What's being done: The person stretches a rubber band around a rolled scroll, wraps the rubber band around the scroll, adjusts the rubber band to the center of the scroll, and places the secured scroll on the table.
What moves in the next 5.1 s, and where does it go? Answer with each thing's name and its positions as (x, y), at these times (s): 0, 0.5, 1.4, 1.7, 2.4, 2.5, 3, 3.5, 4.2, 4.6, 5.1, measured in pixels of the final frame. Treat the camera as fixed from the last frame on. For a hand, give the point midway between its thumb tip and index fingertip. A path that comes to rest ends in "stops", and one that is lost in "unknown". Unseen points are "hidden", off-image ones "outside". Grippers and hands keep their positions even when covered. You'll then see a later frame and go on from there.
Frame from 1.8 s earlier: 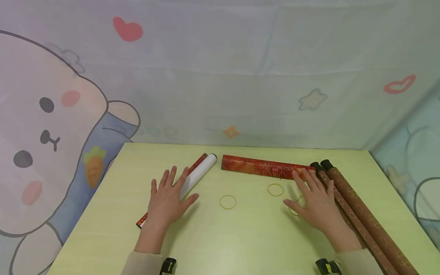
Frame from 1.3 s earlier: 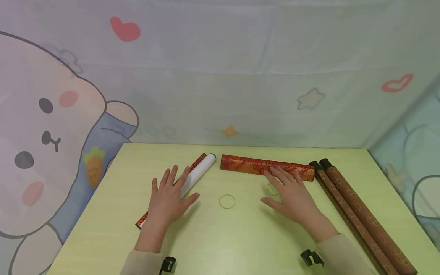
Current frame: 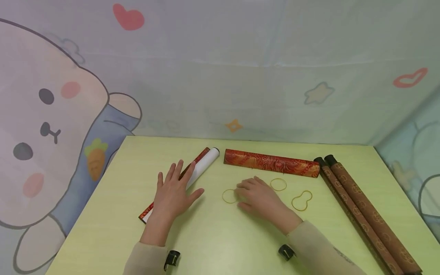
yellow rubber band: (230, 196) (230, 196) (229, 195) (229, 195) (231, 191) (231, 191) (235, 182) (233, 179) (233, 176) stops
right hand: (235, 194) (234, 196) (233, 194) (233, 194) (235, 191) (235, 189) (237, 180) (234, 177) (234, 173) stops

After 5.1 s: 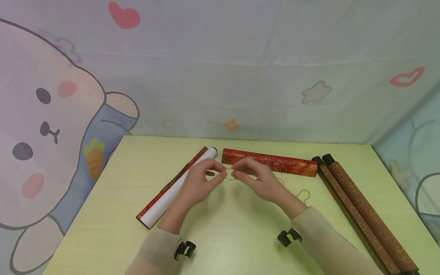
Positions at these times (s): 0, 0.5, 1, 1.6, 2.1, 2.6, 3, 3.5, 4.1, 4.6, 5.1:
yellow rubber band: (230, 174) (230, 175) (231, 173) (238, 168) (244, 159) (248, 164) (241, 166) (245, 169) (249, 172) (252, 173) (253, 173)
left hand: (225, 171) (224, 171) (225, 171) (232, 173) (238, 178) (240, 178) (238, 176) (231, 178) (211, 161) (198, 158) (195, 162)
right hand: (232, 170) (231, 174) (235, 167) (239, 147) (242, 145) (238, 146) (231, 158) (233, 163) (236, 165) (238, 168) (239, 169)

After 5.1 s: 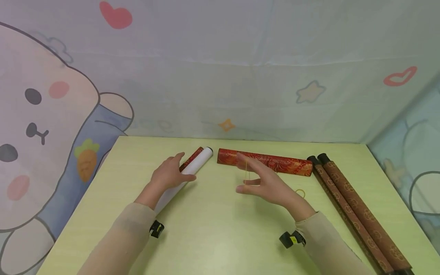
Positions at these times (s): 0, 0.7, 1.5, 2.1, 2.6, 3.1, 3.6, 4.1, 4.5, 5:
white rolled scroll with red trim: (175, 186) (174, 187) (174, 184) (169, 179) (170, 173) (182, 170) (191, 169) stops
yellow rubber band: (247, 173) (249, 174) (250, 177) (248, 177) (249, 171) (256, 166) stops
left hand: (190, 163) (187, 169) (187, 170) (184, 167) (187, 163) (201, 165) (209, 165) stops
right hand: (234, 169) (235, 169) (236, 172) (234, 172) (237, 168) (244, 162) (243, 161) (239, 162) (240, 161) (242, 164)

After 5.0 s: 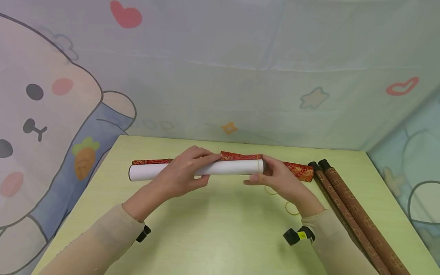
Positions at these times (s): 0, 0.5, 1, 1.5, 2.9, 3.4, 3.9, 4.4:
white rolled scroll with red trim: (197, 168) (200, 166) (200, 164) (199, 163) (205, 169) (212, 170) (219, 171) (221, 173)
yellow rubber band: (258, 167) (259, 165) (253, 165) (251, 163) (241, 159) (245, 156) (247, 152) (249, 156)
left hand: (214, 165) (216, 162) (216, 160) (214, 158) (218, 158) (223, 158) (228, 159) (231, 161)
right hand: (245, 167) (240, 167) (236, 172) (236, 174) (236, 181) (247, 171) (259, 162) (261, 161)

